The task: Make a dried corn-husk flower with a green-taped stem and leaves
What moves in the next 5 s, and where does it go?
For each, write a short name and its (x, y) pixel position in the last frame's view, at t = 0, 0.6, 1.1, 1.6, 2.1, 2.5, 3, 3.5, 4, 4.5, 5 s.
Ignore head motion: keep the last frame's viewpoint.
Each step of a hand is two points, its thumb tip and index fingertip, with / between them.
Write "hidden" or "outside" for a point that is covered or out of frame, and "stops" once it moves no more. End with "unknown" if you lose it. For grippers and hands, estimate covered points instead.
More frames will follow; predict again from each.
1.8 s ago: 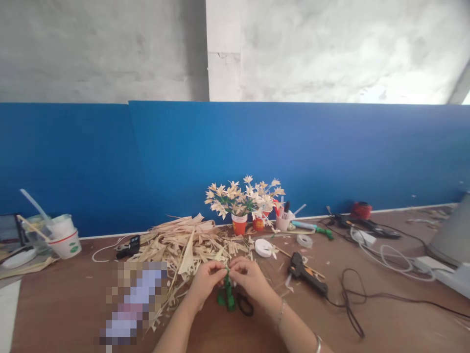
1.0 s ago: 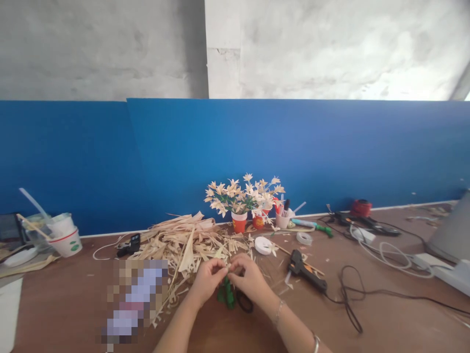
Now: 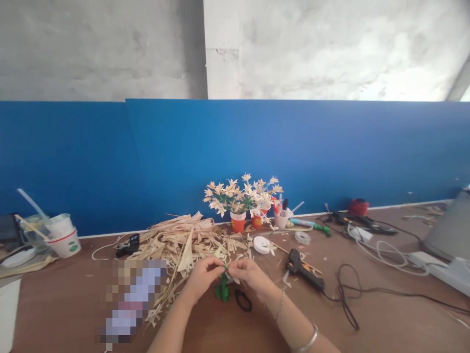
right hand: (228, 270)/(231, 278) (227, 273)/(230, 274) (231, 271)/(229, 275) (228, 276)/(231, 277) (227, 269)/(230, 272) (229, 269)/(228, 273) (226, 267)/(226, 268) (229, 263)/(230, 265) (235, 269)/(232, 271) stops

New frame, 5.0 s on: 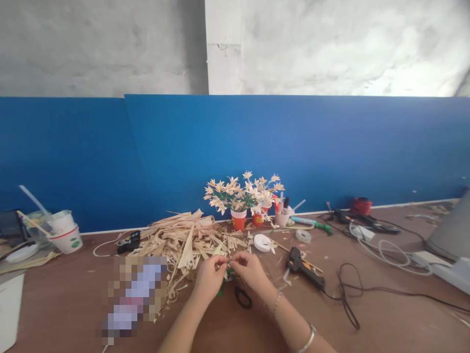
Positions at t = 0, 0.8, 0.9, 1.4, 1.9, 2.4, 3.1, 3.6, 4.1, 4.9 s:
black hot glue gun: (303, 267) (303, 267) (303, 267) (303, 267) (303, 267) (303, 267) (298, 261) (298, 260) (280, 251) (248, 268)
left hand: (225, 265)/(229, 262) (224, 266)/(226, 267) (224, 266)/(226, 266) (226, 266)/(230, 267) (231, 268)/(230, 272) (227, 268)/(230, 271) (228, 265)/(229, 268) (229, 265)/(229, 268) (231, 264)/(229, 267) (227, 261)/(225, 265)
right hand: (230, 263)/(231, 266) (231, 264)/(230, 268) (231, 264)/(230, 268) (234, 264)/(231, 266) (233, 265)/(233, 268) (234, 265)/(235, 270) (295, 262)/(294, 260) (307, 268)/(303, 257) (271, 253)/(273, 256) (244, 272)/(244, 276)

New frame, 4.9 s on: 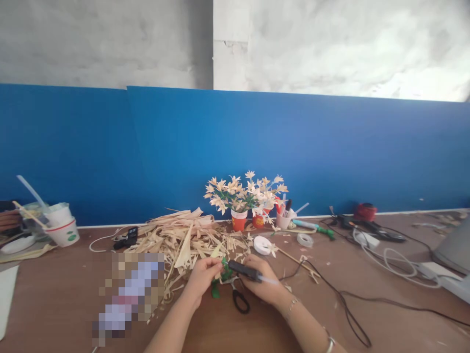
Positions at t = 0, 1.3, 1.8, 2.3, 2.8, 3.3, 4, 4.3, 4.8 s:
black hot glue gun: (248, 272) (246, 272) (246, 272) (246, 272) (246, 274) (298, 242) (305, 271) stops
left hand: (225, 263)/(223, 266) (227, 265)/(225, 269) (227, 265)/(225, 269) (227, 265)/(225, 270) (227, 266)/(225, 270) (225, 264)/(225, 266) (232, 269)/(230, 273) (229, 268)/(229, 270) (224, 266)/(229, 266)
right hand: (243, 275)/(243, 279) (245, 276)/(243, 281) (246, 276)/(243, 282) (246, 276)/(244, 282) (244, 276)/(245, 281) (296, 255)/(298, 247) (235, 270)/(226, 258) (231, 266)/(232, 266) (230, 266)/(232, 267)

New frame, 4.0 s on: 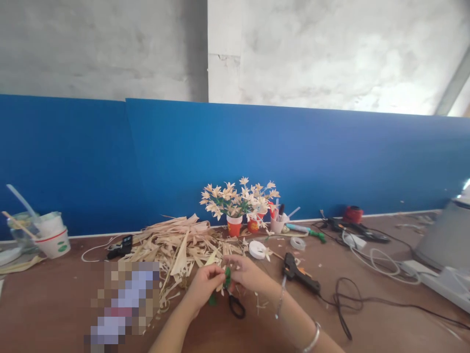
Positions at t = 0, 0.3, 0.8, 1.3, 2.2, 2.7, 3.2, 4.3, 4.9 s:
right hand: (231, 275)/(222, 263) (227, 272)/(228, 271) (226, 271)/(228, 272) unknown

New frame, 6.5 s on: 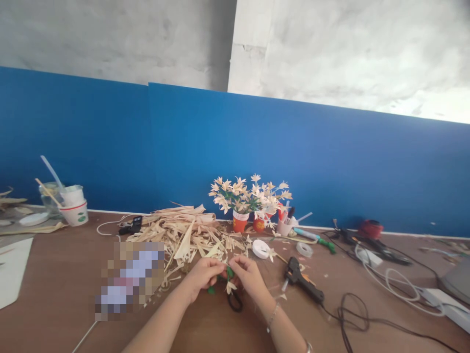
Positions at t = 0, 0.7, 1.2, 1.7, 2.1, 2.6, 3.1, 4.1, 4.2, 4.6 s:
corn-husk flower stem with green leaves: (229, 276) (230, 273) (231, 270) (230, 267) (229, 266) (214, 256) (212, 254) (210, 250) (211, 250) (216, 252)
black-handled scissors: (233, 295) (233, 295) (233, 295) (233, 295) (233, 295) (231, 285) (233, 278) (231, 271) stops
left hand: (227, 264)/(226, 273) (226, 258)/(223, 269) (204, 241)/(203, 252) (219, 253)/(220, 253) (226, 263)/(227, 267) (212, 249)/(211, 254) (211, 246)/(210, 248) (207, 245)/(208, 242) (207, 245)/(209, 242) (213, 249)/(216, 245)
right hand: (228, 260)/(230, 268) (230, 260)/(230, 266) (234, 257)/(233, 261) (232, 261)/(232, 256) (230, 265)/(229, 258) (238, 296)/(235, 281) (244, 286)/(235, 275) (235, 275)/(229, 274) (234, 276)/(228, 275) (230, 275)/(224, 270)

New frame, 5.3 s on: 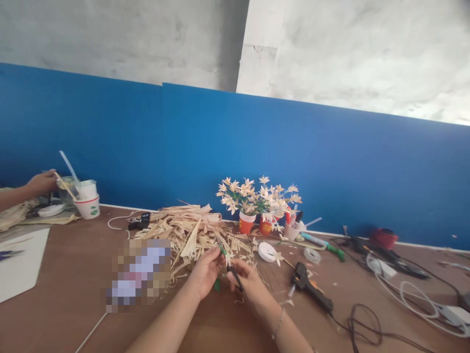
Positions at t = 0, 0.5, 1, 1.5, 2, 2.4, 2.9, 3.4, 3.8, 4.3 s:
right hand: (226, 274)/(224, 266) (228, 272)/(226, 266) (230, 271)/(227, 267) (230, 272)/(228, 267) (230, 273)/(229, 268) (230, 272)/(229, 269) (232, 273)/(231, 272) stops

